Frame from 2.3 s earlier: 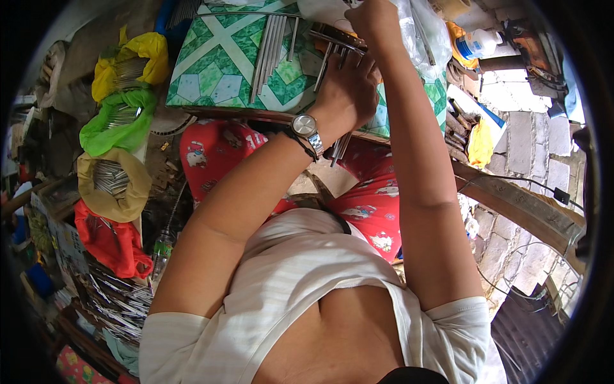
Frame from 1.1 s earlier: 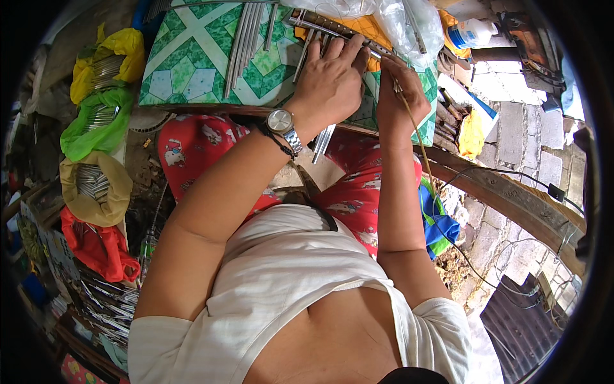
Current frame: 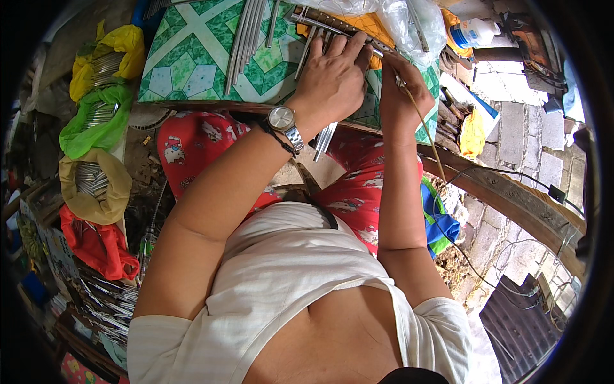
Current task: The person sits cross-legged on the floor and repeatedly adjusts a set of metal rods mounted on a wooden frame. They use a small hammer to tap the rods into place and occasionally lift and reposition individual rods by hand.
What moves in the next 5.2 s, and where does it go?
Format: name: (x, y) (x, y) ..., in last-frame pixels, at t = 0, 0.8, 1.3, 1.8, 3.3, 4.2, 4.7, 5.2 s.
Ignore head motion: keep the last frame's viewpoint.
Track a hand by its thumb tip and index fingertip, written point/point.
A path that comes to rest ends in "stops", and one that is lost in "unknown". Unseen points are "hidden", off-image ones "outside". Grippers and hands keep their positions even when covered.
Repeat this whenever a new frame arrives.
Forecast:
long thin bamboo stick: (424, 125) (452, 24) (451, 21) hidden (383, 10) stops
short bamboo stick: hidden hidden hidden hidden (453, 93) (461, 92) (414, 47) (408, 45)
wooden chime frame with metal rods: (343, 30) (346, 30) (346, 30) (356, 37) (356, 35) (356, 35) (350, 31) (346, 30)
left hand: (357, 75)/(366, 48) (356, 76)/(363, 48) (356, 76)/(364, 49) (356, 76)/(365, 48) (355, 74)/(364, 47) (354, 74)/(363, 47) (355, 76)/(355, 59) (356, 76)/(352, 63)
right hand: (385, 61)/(385, 55) (390, 32)/(392, 28) (386, 33)/(386, 28) (394, 3)/(394, 4) (425, 87)/(425, 83) (427, 82)/(428, 81) (388, 41)/(391, 38) (385, 40)/(387, 38)

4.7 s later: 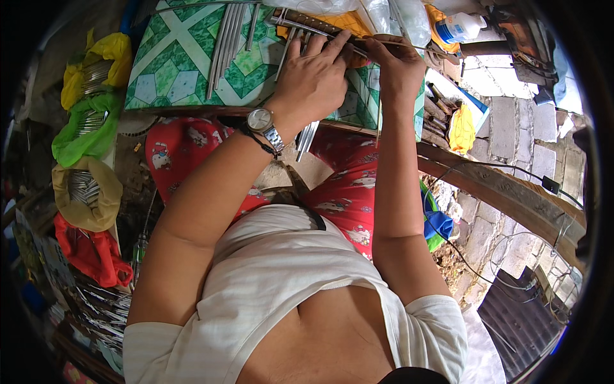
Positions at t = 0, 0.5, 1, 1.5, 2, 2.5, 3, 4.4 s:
short bamboo stick: (395, 43) (389, 41) (384, 38) (377, 32) (370, 54) (397, 27) (356, 94) (356, 94)
flat metal blade tool: (397, 17) (397, 17) (397, 17) (397, 17) (397, 17) (397, 17) (397, 17) (462, 97)
left hand: (337, 76)/(337, 59) (338, 75)/(334, 63) (337, 75)/(346, 46) (340, 74)/(348, 48) (338, 78)/(343, 56) (338, 75)/(347, 47) (340, 74)/(349, 46) (332, 71)/(343, 43)
right hand: (369, 38)/(373, 36) (366, 38)/(370, 36) (361, 36)/(362, 35) (357, 33)/(363, 35) (355, 38)/(360, 41) (376, 59)/(378, 53) (356, 111)/(366, 105) (472, 79)/(459, 69)

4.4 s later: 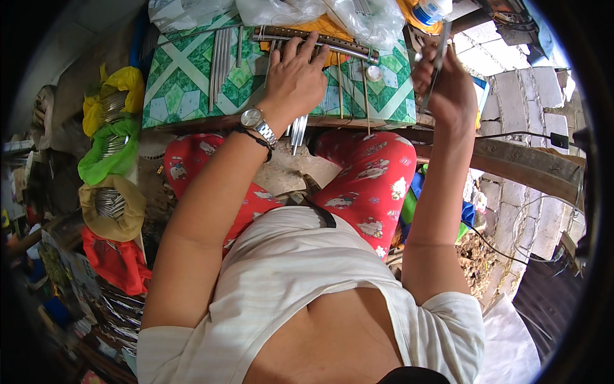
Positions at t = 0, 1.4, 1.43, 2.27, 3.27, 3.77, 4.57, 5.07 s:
flat metal blade tool: (436, 65) (336, 37) (342, 36) (389, 27) (333, 38) (333, 41) (328, 40) hidden
left hand: (319, 73)/(324, 46) (318, 68)/(326, 43) (318, 68)/(326, 43) (322, 43)/(318, 28) (327, 54)/(318, 28) (329, 54)/(319, 31) (333, 53)/(322, 31) (333, 51)/(324, 31)
right hand: (446, 47)/(430, 41) (342, 72)/(351, 45) (344, 70)/(354, 45) (392, 45)/(394, 36) (339, 48)/(335, 35) (347, 44)/(344, 35) (343, 40)/(344, 35) (339, 38)/(345, 37)

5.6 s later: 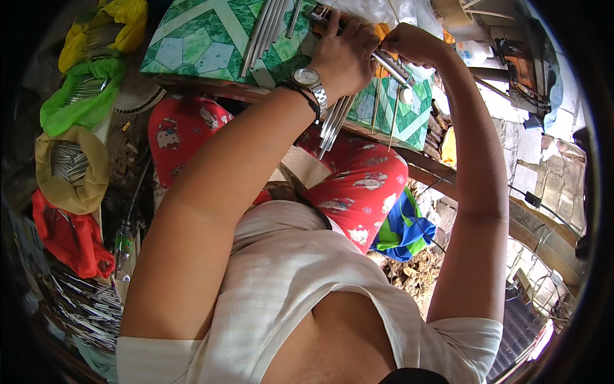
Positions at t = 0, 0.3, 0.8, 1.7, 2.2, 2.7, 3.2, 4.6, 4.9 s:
flat metal blade tool: hidden hidden hidden hidden hidden hidden hidden (428, 136) (471, 125)
wooden chime frame with metal rods: (365, 42) (363, 42) (364, 44) (366, 45) (366, 48) (370, 48) (370, 49) (361, 57) (369, 52)
left hand: (374, 57)/(373, 38) (376, 59)/(373, 34) (374, 58)/(370, 35) (369, 38)/(364, 32) (373, 44)/(365, 41) (371, 45)/(366, 41) (372, 44)/(366, 38) (365, 56)/(365, 46) (363, 48)/(370, 36)
right hand: (381, 46)/(385, 52) (383, 46)/(381, 47) (384, 45)/(384, 51) (381, 49)/(379, 42) (381, 47)/(381, 46) (385, 50)/(385, 52) (384, 44)/(385, 46) (422, 132)/(423, 116) (461, 133)/(469, 122)

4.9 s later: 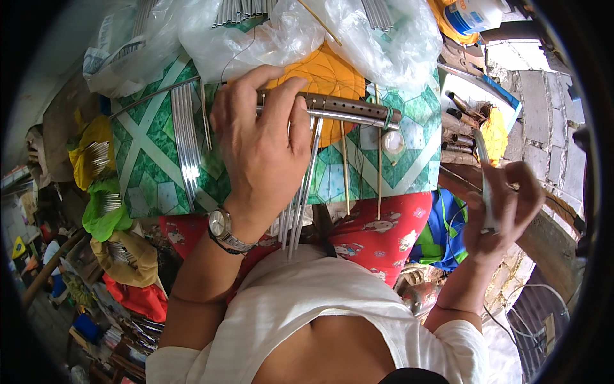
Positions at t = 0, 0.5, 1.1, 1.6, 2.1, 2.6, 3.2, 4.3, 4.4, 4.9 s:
flat metal blade tool: (485, 178) (431, 63) (434, 112) stops
wooden chime frame with metal rods: (309, 106) (316, 100) (316, 100) (316, 100) (316, 100) (316, 100) (307, 82) (311, 121) stops
left hand: (298, 105)/(298, 84) (270, 233)/(265, 225) (266, 227)/(264, 216) (260, 237)/(259, 223) (332, 147)/(318, 149) (328, 152)/(319, 148) (320, 183)/(313, 186) (197, 154)/(193, 151) (185, 134)/(179, 131) (171, 139)/(155, 125)
right hand: (471, 185)/(486, 163) (442, 119)/(424, 97) (353, 206)/(355, 188) (311, 192)/(310, 193) (334, 237)/(328, 239) (352, 204)/(351, 197) (352, 84)/(352, 80) (348, 231)/(344, 222) (385, 228)/(378, 215) (456, 212)/(444, 191)

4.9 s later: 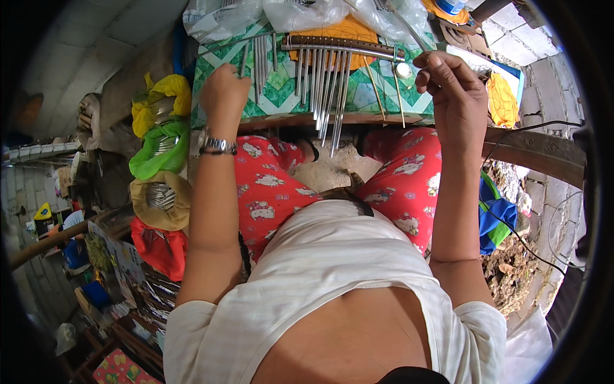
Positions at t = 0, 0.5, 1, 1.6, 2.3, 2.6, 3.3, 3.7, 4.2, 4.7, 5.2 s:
silver metal tube: (243, 65) (288, 66) (318, 87) (332, 76) (342, 78) (343, 79) (343, 81) (330, 93) (357, 93) (358, 74) (358, 72)
left hand: (240, 80)/(229, 71) (288, 64)/(293, 52) (308, 73)/(324, 61) (332, 77)/(341, 65) (341, 81)/(341, 64) (340, 83)/(342, 66) (342, 89)/(342, 70) (325, 101)/(332, 81) (352, 110)/(357, 94) (359, 90)/(356, 86) (357, 95)/(355, 80)
right hand: (434, 59)/(424, 55) (363, 56)/(359, 59) (381, 56)/(373, 60) (368, 68)/(365, 68) (371, 67)/(366, 67) (371, 66)/(365, 67) (367, 57)/(362, 62) (357, 77)/(357, 82) (401, 70)/(404, 76) (396, 70)/(401, 66) (376, 38)/(378, 35)

